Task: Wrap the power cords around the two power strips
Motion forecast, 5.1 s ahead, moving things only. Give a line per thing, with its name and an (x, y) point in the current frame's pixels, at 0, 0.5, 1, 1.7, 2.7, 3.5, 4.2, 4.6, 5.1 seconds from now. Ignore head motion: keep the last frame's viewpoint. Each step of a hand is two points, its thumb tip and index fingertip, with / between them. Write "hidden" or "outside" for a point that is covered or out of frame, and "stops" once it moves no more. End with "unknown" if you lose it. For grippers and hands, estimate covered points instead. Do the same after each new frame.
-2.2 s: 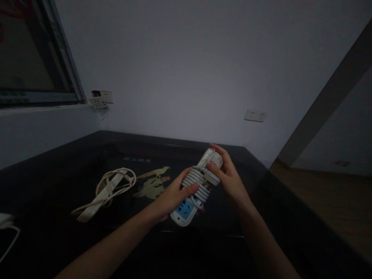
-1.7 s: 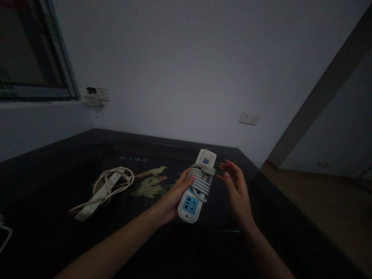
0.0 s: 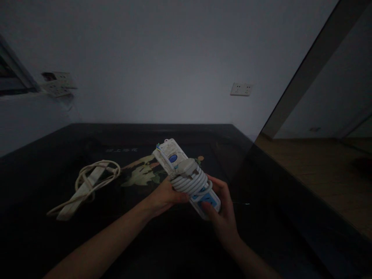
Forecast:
white power strip with blue sockets and wrapped cord: (187, 177) (187, 175) (186, 173) (188, 181) (186, 179) (211, 171) (228, 175) stops
left hand: (192, 198)/(200, 176) (196, 198)/(198, 168) (194, 193)/(195, 162) (185, 174)/(190, 167) (185, 169)/(188, 167) (193, 178)/(194, 173) (198, 189)/(201, 187) (199, 189)/(202, 188) (200, 192)/(202, 191)
right hand: (203, 198)/(207, 179) (207, 194)/(210, 179) (200, 193)/(206, 175) (187, 205)/(203, 170) (187, 203)/(196, 171) (210, 183)/(218, 164) (225, 181)/(233, 168) (225, 180)/(236, 165) (228, 181)/(237, 162)

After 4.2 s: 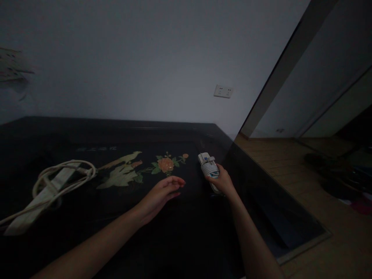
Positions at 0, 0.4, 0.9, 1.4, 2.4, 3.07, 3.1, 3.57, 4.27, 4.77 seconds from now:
cream power strip with loose tangled cord: (45, 195) (45, 195) (45, 195) (45, 195) (45, 195) (45, 195) (45, 195) (42, 198) (104, 203) (162, 220)
left hand: (181, 184)/(184, 183) (182, 185)/(185, 184) (183, 188)/(185, 187) (184, 189)/(186, 188) (184, 186)/(186, 182) (20, 179)/(20, 167) (21, 180)/(19, 169) (39, 183)/(40, 179) (98, 190)/(105, 182) (149, 206)/(151, 198)
right hand: (207, 176)/(215, 164) (207, 176)/(217, 161) (209, 176)/(218, 158) (209, 176)/(218, 158) (183, 190)/(178, 191) (171, 202)/(167, 203) (169, 202)/(165, 202) (69, 201)/(95, 176) (109, 209)/(118, 185) (171, 227)/(169, 206)

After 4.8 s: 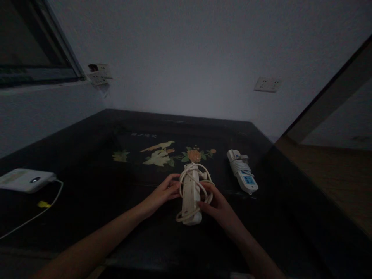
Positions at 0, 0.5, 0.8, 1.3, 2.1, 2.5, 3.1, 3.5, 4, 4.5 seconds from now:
left hand: (181, 182)/(182, 178) (177, 182)/(179, 180) (176, 182)/(179, 180) (182, 168)/(186, 167) (198, 173)/(195, 172) stops
right hand: (198, 202)/(197, 186) (194, 202)/(195, 181) (198, 204)/(203, 177) (208, 173)/(207, 168) (204, 177)/(203, 175) (205, 177)/(205, 176) (208, 177)/(207, 175) (208, 174)/(206, 170) stops

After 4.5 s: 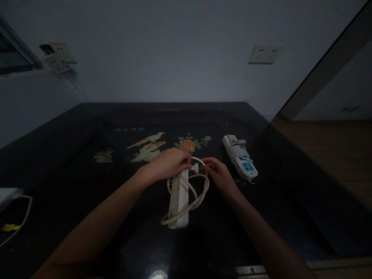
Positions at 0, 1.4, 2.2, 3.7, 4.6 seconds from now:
cream power strip with loose tangled cord: (180, 195) (183, 194) (183, 193) (151, 188) (169, 172)
left hand: (191, 166)/(188, 168) (178, 154)/(178, 153) (170, 153)/(167, 148) (142, 203)/(147, 182) (152, 166)/(157, 163)
right hand: (203, 168)/(201, 163) (201, 170)/(199, 167) (198, 172)/(197, 166) (172, 160)/(166, 150) (214, 171)/(215, 173)

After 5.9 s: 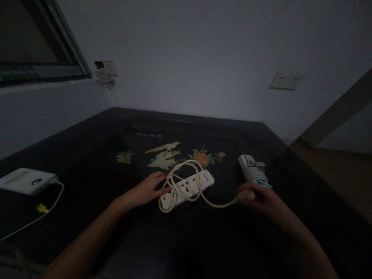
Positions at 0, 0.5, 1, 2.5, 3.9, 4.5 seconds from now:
left hand: (171, 189)/(173, 185) (168, 171)/(170, 166) (188, 163)/(188, 165) (189, 161)/(188, 164) (190, 162)/(184, 169) (191, 159)/(191, 168)
right hand: (240, 200)/(238, 193) (258, 176)/(254, 165) (213, 150)/(214, 146) (194, 172)/(193, 158) (191, 164)/(193, 163) (189, 164)/(191, 164)

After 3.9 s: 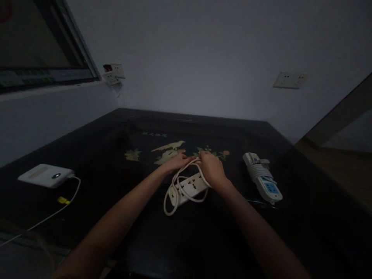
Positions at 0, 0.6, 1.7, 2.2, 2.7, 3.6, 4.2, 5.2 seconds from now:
left hand: (197, 159)/(191, 165) (197, 156)/(197, 165) (188, 148)/(189, 154) (172, 138)/(173, 143) (136, 129)/(141, 132) (153, 141)/(149, 145) (139, 166)/(129, 168) (184, 224)/(186, 221)
right hand: (198, 161)/(199, 160) (195, 161)/(197, 160) (206, 162)/(201, 163) (204, 162)/(201, 164) (207, 161)/(204, 163) (206, 161)/(203, 162) (207, 162)/(204, 163) (184, 174)/(177, 166)

